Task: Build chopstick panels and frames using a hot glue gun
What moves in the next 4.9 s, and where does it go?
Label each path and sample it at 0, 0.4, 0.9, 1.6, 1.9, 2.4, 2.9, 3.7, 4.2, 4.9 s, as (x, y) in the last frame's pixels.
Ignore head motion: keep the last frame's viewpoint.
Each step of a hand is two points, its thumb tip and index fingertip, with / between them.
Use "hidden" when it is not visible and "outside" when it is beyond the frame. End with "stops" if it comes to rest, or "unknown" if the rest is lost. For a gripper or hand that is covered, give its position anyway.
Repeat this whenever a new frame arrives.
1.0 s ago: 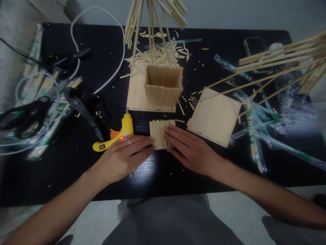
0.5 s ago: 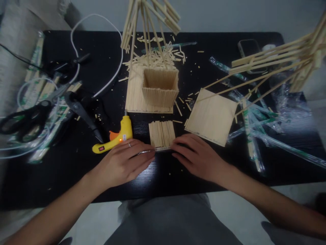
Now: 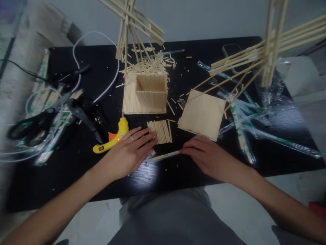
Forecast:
clear and green chopstick wrapper: (166, 156) (173, 158) (174, 165) (183, 158) (167, 157) (165, 162) (110, 117) (117, 107) stops
long wooden chopstick: hidden hidden hidden hidden hidden hidden (190, 146) (149, 154) (156, 147) (156, 144)
long wooden chopstick: hidden hidden hidden hidden hidden hidden (192, 151) (149, 157) (159, 150) (159, 150)
small bunch of short wooden sticks: (152, 151) (156, 153) (155, 154) (146, 139) (144, 135) (144, 135) (144, 135) (144, 135) (144, 135) (147, 133)
left hand: (151, 150)/(160, 141) (149, 152)/(158, 142) (147, 152)/(152, 151) (143, 138)/(148, 133) (158, 159)/(161, 156) (159, 172)/(163, 170) (67, 134)/(70, 131) (137, 144)/(139, 136) (147, 150)/(145, 152) (148, 146)/(147, 139)
right hand: (191, 153)/(179, 152) (188, 150)/(181, 147) (185, 158)/(182, 161) (195, 154)/(194, 156) (176, 160)/(172, 159) (172, 169)/(178, 178) (185, 152)/(194, 158) (165, 152)/(162, 153) (165, 147)/(164, 145) (170, 142)/(164, 135)

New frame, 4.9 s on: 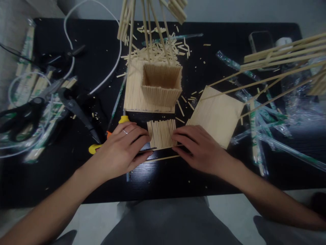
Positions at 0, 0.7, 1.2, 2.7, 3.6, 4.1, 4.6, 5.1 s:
long wooden chopstick: (167, 158) (167, 158) (167, 158) (167, 158) (167, 158) (163, 163) (160, 137) (162, 136)
left hand: (152, 150)/(150, 142) (151, 149)/(157, 140) (150, 149)/(157, 140) (150, 149)/(156, 140) (150, 149)/(158, 140) (144, 149)/(151, 143) (141, 141)/(149, 134) (143, 137)/(150, 132)
right hand: (176, 147)/(171, 139) (174, 148)/(165, 142) (173, 147)/(167, 143) (172, 147)/(167, 141) (171, 147)/(163, 139) (173, 161)/(174, 160) (171, 137)/(169, 140) (178, 135)/(170, 135)

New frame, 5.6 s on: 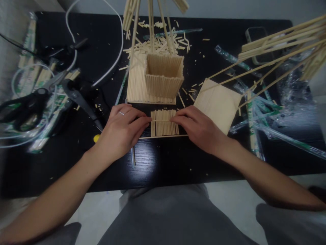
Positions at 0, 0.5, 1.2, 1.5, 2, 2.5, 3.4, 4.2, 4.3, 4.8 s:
left hand: (147, 125)/(152, 120) (146, 128)/(152, 126) (151, 139)/(157, 129) (152, 138)/(157, 130) (152, 138)/(159, 129) (153, 138)/(160, 126) (152, 137)/(158, 127) stops
right hand: (181, 122)/(169, 123) (181, 126)/(171, 127) (177, 135)/(171, 129) (176, 135)/(171, 131) (176, 135)/(171, 132) (177, 136)/(168, 128) (175, 135)/(169, 129) (173, 134)/(171, 129) (173, 134)/(170, 129) (174, 134)/(167, 125)

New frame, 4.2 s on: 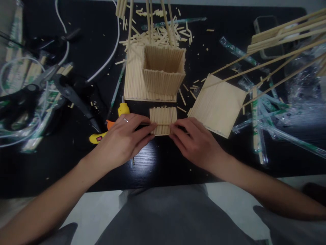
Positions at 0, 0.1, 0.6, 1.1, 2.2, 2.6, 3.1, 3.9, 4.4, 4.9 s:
yellow hot glue gun: (122, 112) (122, 112) (122, 112) (121, 125) (115, 134) (113, 138) (118, 138) (120, 140) (120, 142) (119, 143)
left hand: (151, 136)/(157, 125) (151, 137)/(157, 126) (151, 136)/(156, 125) (124, 128)/(126, 115) unknown
right hand: (173, 133)/(170, 128) (173, 133)/(170, 128) (174, 133)/(167, 123) (175, 133)/(166, 123) (177, 131)/(167, 123) (177, 130)/(168, 124) (177, 131)/(166, 126) (175, 131)/(168, 124) stops

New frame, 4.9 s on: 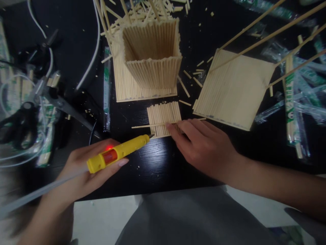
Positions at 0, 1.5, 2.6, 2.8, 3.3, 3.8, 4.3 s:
yellow hot glue gun: (119, 152) (119, 150) (121, 145) (121, 148) (123, 146) (120, 146) (106, 146)
left hand: (124, 160)/(120, 160) (124, 158)/(126, 156) (126, 154)/(120, 154) (126, 155)/(122, 156) (126, 155)/(124, 155) (125, 156)/(125, 157) (120, 150)/(120, 144)

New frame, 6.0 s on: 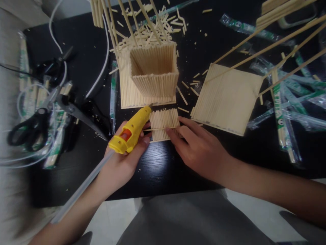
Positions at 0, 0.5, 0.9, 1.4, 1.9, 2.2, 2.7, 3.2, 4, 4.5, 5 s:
yellow hot glue gun: (131, 130) (140, 132) (145, 136) (141, 134) (112, 142) (123, 150) (128, 147) (127, 151) (125, 150) (127, 152) (125, 150)
left hand: (150, 138)/(144, 135) (151, 139)/(144, 136) (151, 140)/(149, 139) (151, 140)/(146, 137) (126, 149)/(126, 139) (133, 155)/(126, 157) (138, 153)/(129, 155) (137, 155)/(125, 161) (136, 154)/(129, 156) (135, 157)/(129, 158) (134, 155)/(127, 156)

